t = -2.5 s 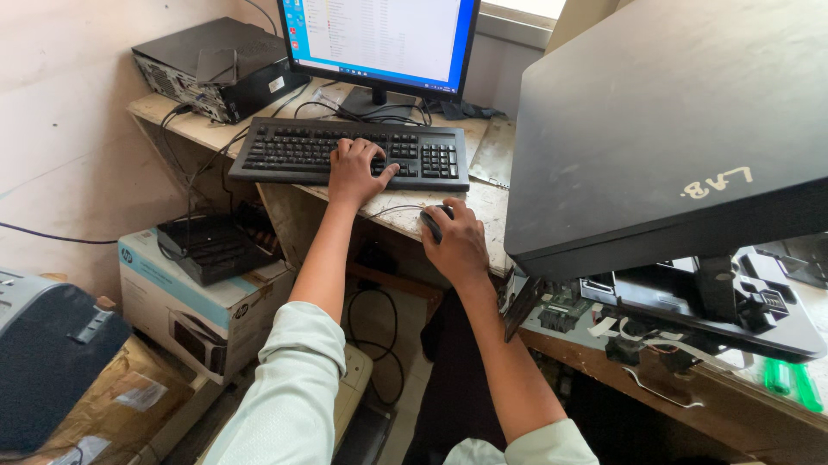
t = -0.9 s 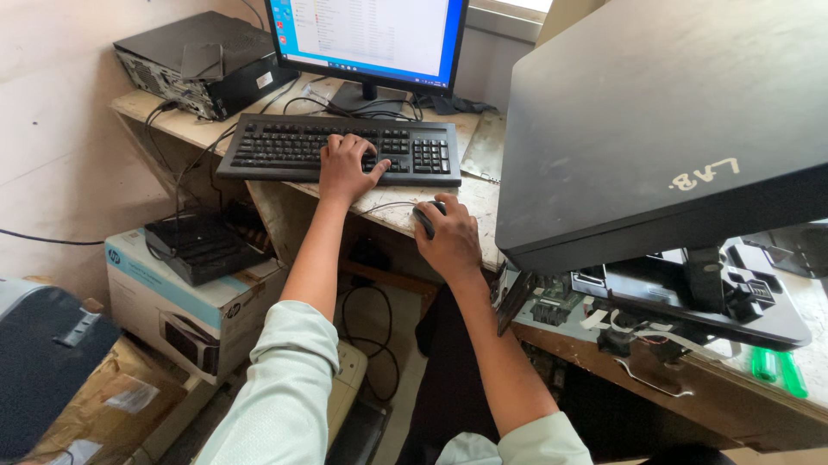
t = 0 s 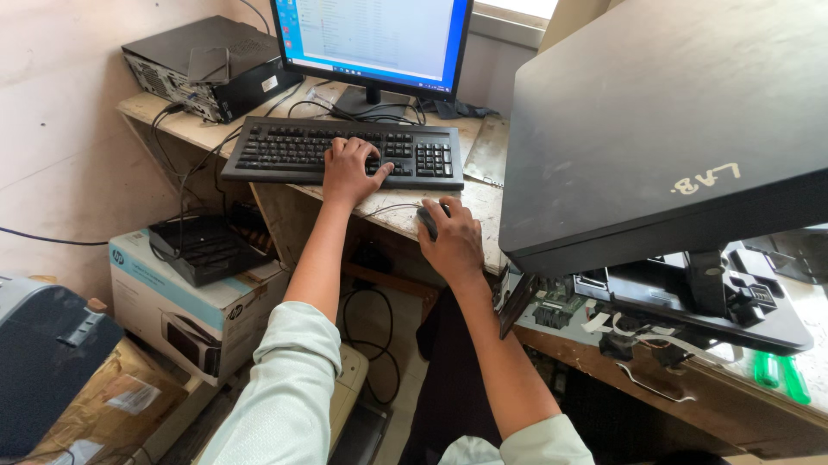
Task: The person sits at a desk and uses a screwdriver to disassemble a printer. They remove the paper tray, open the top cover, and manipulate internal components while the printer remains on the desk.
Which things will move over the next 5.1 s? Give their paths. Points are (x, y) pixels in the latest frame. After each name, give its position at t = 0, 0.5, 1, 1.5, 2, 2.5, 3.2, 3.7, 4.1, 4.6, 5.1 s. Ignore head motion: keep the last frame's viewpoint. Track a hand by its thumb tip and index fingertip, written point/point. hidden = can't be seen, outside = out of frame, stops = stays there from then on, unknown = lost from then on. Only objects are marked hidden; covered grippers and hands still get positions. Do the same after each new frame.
black wired mouse: (431, 220) (429, 221) (429, 220) (430, 221) (430, 222) (430, 221) (431, 222) (430, 221) (430, 221) (433, 222) (460, 223)
right hand: (419, 225)/(426, 202) (419, 225)/(430, 201) (419, 224)/(431, 202) (420, 225)/(431, 202) (420, 224)/(432, 202) (422, 226)/(433, 201) (422, 225)/(433, 202) (422, 226)/(433, 203) (422, 225)/(434, 202) (423, 229)/(435, 203) (412, 304)/(429, 265)

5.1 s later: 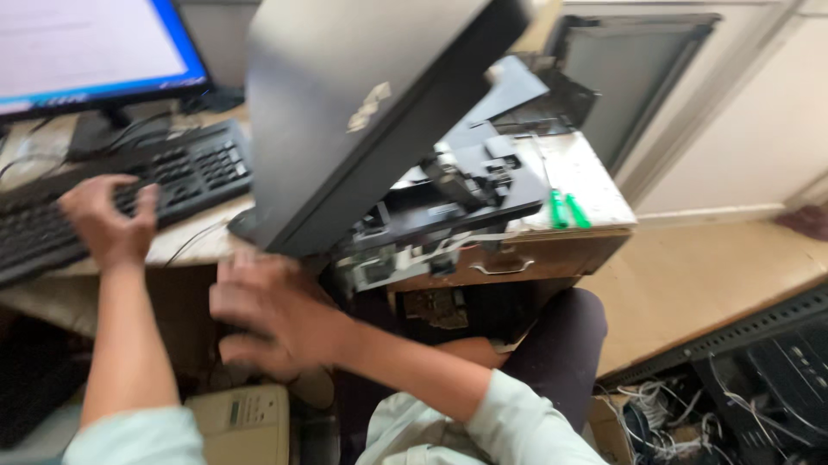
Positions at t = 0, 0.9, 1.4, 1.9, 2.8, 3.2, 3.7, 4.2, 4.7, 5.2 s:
black printer with scanner lid marked LAB: (388, 149) (390, 125) (364, 102) (377, 86) (387, 106) (388, 104) (387, 108) (391, 103) (388, 103) (383, 100)
left hand: (149, 195)/(131, 193) (350, 211)/(277, 154) (329, 191)/(263, 142) (324, 174)/(264, 120) (338, 176)/(295, 120) stops
right hand: (227, 348)/(223, 299) (503, 130)/(498, 128) (479, 66)/outside unknown

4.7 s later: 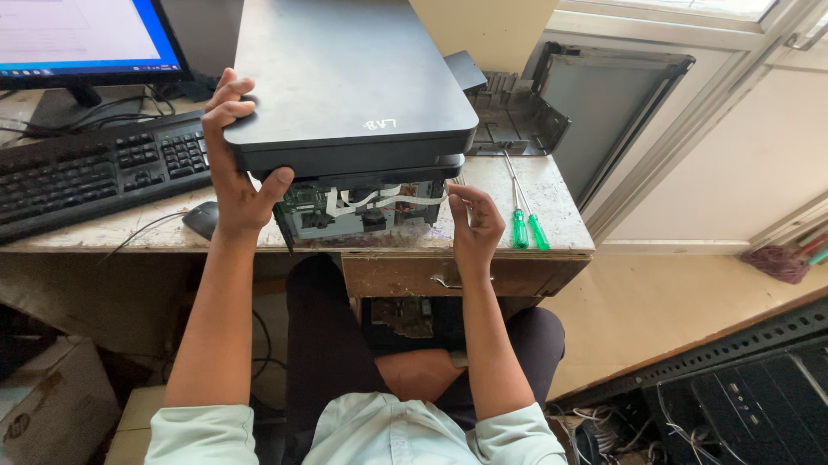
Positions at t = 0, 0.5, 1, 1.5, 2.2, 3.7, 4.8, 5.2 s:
dark grey printer side cover: (517, 119) (517, 119) (517, 119) (517, 119) (517, 119) (562, 227) (405, 274) (380, 258)
pair of green-handled screwdrivers: (527, 221) (527, 221) (527, 221) (523, 197) (481, 254) hidden hidden hidden
metal tweezers: (467, 192) (467, 192) (471, 191) (503, 189) (461, 258) hidden hidden hidden
wooden drawer with metal handle: (442, 275) (442, 275) (442, 275) (442, 275) (465, 305) (529, 256) stops
left hand: (293, 173)/(252, 113) (292, 171)/(250, 113) (302, 170)/(259, 115) (471, 328)/(468, 284) (472, 334)/(467, 321) (452, 294)/(437, 239) (362, 337)/(290, 247) (332, 309)/(263, 224)
right hand: (452, 197)/(454, 188) (484, 179)/(507, 164) (467, 204)/(476, 202) (514, 212)/(521, 200) (510, 276)/(495, 266) (669, 214)/(675, 205) (513, 270)/(506, 186) (486, 263)/(472, 176)

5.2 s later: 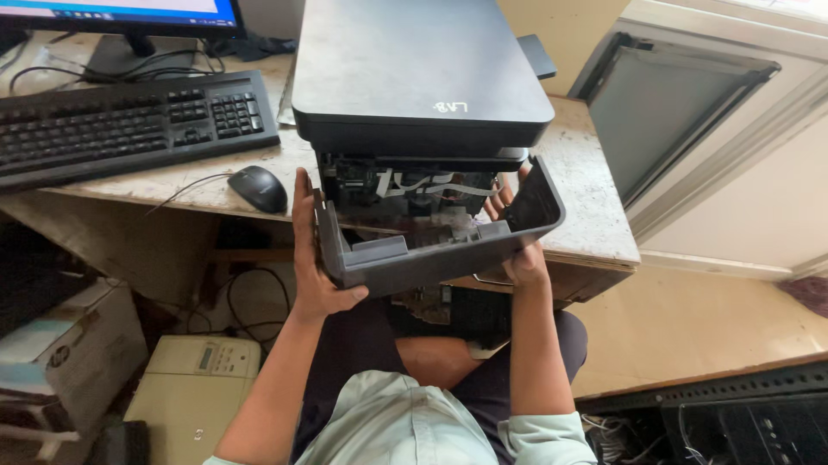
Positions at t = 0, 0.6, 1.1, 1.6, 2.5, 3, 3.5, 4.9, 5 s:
black printer with scanner lid marked LAB: (420, 93) (420, 93) (421, 75) (438, 94) (457, 102) (457, 102) (457, 102) (433, 119) (435, 121)
dark grey printer side cover: (437, 248) (430, 238) (406, 255) (386, 268) (382, 279) (384, 295) (384, 267) (405, 248) (409, 251)
left hand: (370, 290)/(313, 195) (375, 277)/(317, 184) (322, 292)/(291, 226) (290, 310)/(280, 266) (268, 320)/(255, 283) (272, 321)/(261, 289) (279, 294)/(268, 263) (314, 253)/(269, 169) (315, 257)/(275, 174)
right hand: (532, 264)/(525, 170) (541, 197)/(499, 182) (551, 247)/(489, 203) (561, 244)/(510, 203) (543, 263)/(508, 232) (560, 252)/(510, 241) (535, 254)/(511, 226) (451, 272)/(496, 235) (451, 273)/(494, 236)

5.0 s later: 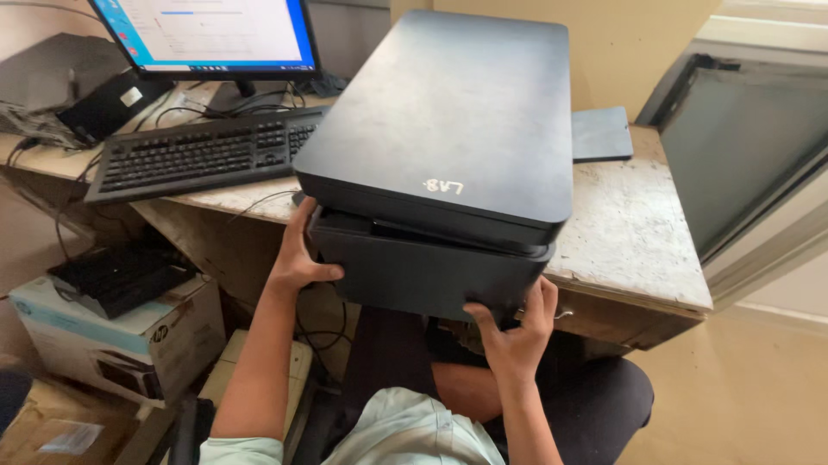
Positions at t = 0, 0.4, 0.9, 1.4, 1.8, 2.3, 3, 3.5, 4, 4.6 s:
black printer with scanner lid marked LAB: (453, 150) (460, 138) (446, 147) (442, 142) (451, 142) (451, 148) (468, 125) (489, 110) (505, 121) (511, 126)
dark grey printer side cover: (424, 274) (436, 269) (419, 276) (415, 281) (425, 274) (425, 275) (462, 250) (474, 231) (498, 241) (511, 247)
left hand: (338, 270)/(316, 191) (361, 286)/(351, 222) (362, 292)/(352, 234) (356, 305)/(344, 239) (361, 290)/(351, 230) (358, 288)/(349, 226) (388, 275)/(359, 195) (402, 263)/(374, 183) (424, 274)/(392, 193) (428, 283)/(393, 200)
right hand: (463, 301)/(513, 268) (458, 309)/(514, 272) (451, 321)/(508, 279) (451, 322)/(504, 282) (456, 318)/(515, 280) (454, 321)/(518, 283) (477, 295)/(525, 263) (490, 281)/(534, 247) (511, 286)/(550, 251) (509, 288)/(560, 253)

